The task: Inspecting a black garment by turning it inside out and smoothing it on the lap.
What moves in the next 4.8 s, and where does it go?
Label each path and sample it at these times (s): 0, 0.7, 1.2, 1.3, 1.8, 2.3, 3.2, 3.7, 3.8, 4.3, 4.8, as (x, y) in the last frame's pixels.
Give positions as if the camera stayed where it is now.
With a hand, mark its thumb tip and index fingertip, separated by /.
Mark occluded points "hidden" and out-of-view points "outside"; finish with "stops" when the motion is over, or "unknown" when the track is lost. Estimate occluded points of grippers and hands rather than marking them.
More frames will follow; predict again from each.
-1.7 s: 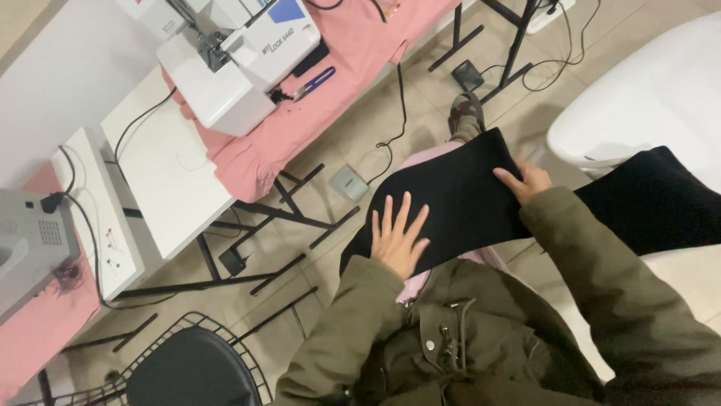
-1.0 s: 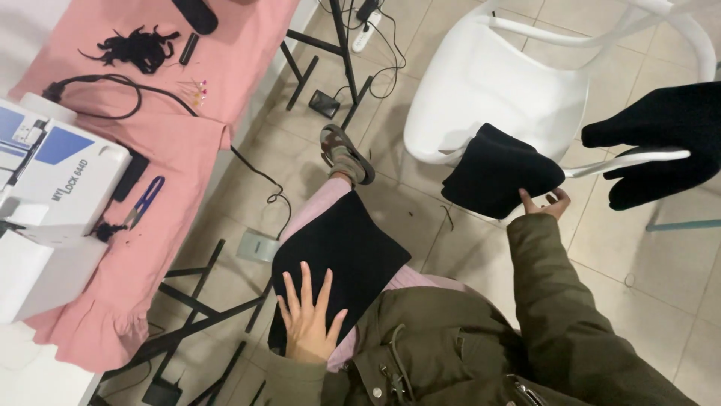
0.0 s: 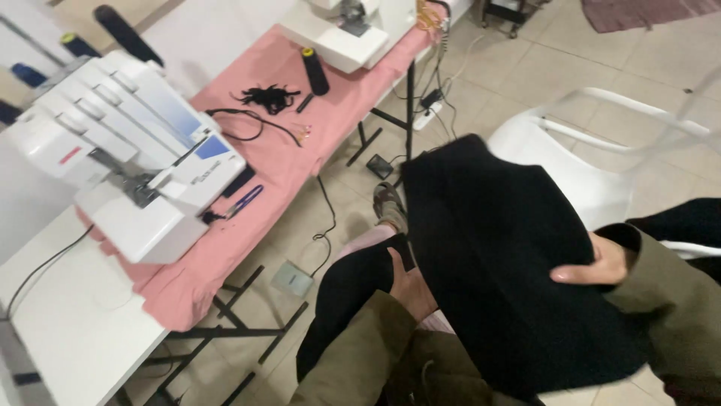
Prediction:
black fabric piece: (513, 265) (433, 402) (247, 350) (304, 332) (338, 332) (298, 340) (335, 325) (324, 328) (331, 327) (358, 313) (356, 323)
left hand: (400, 248)/(420, 229) (334, 401)/(338, 372) outside (237, 390)/(239, 385) (275, 364)/(299, 362) outside/(212, 367) (224, 362)/(204, 298) (183, 392)/(164, 345) (189, 397)/(170, 350) (271, 370)/(278, 356) (288, 377)/(295, 360)
right hand: (556, 274)/(531, 227) (567, 373)/(535, 356) (477, 272)/(465, 264) (457, 290)/(440, 282) (422, 287)/(421, 283) (418, 278)/(410, 270) (412, 286)/(410, 281) (400, 285)/(407, 280) (406, 273)/(399, 278) (417, 273)/(413, 277) (429, 287)/(426, 292)

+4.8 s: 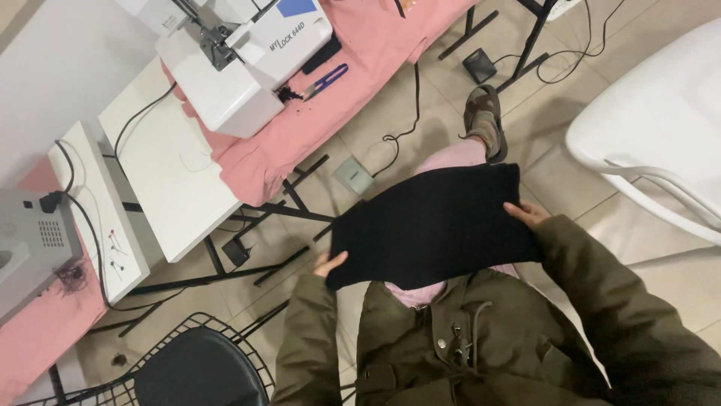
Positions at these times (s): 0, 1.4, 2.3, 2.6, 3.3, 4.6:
black fabric piece: hidden hidden (433, 187) hidden hidden (400, 97)
black fabric piece: (430, 226) (443, 225) (451, 244) (456, 236) (442, 236) (379, 160)
left hand: (345, 252)/(352, 239) (312, 243)/(327, 235) (304, 256)/(296, 249) (307, 230)/(313, 221) (315, 229)/(328, 232) (242, 124)/(233, 93)
right hand: (507, 205)/(500, 208) (523, 191)/(509, 197) unknown

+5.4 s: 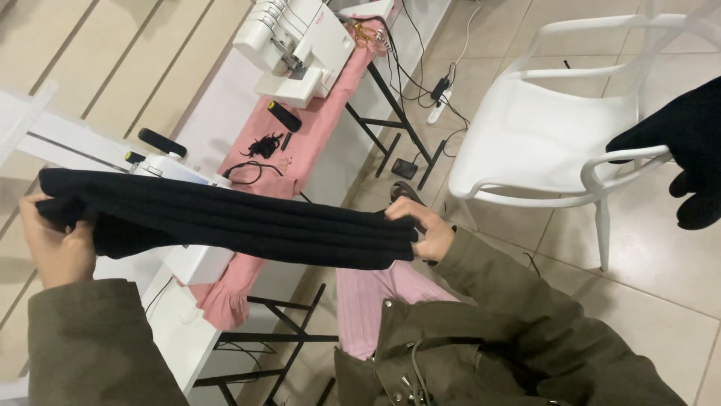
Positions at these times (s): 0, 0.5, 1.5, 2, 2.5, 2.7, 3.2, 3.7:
black fabric piece: (231, 200) hidden hidden hidden (426, 228) (438, 160) (457, 214) (457, 214)
black fabric piece: (231, 229) (287, 205) (359, 180) (384, 217) (548, 226) (603, 253) (575, 217) (404, 218)
left hand: (89, 207)/(69, 194) (147, 187)/(103, 156) (295, 138)/(291, 117) (357, 187)/(358, 158) (427, 194)/(422, 180) (493, 115)/(458, 111) (478, 146)/(510, 146) (394, 150)/(402, 140)
right hand: (392, 249)/(390, 225) (435, 199)/(437, 169) (334, 97)/(322, 62) (363, 209)/(348, 162) (598, 213)/(588, 194) (673, 245)/(665, 228) (651, 193)/(646, 180) (419, 216)/(398, 173)

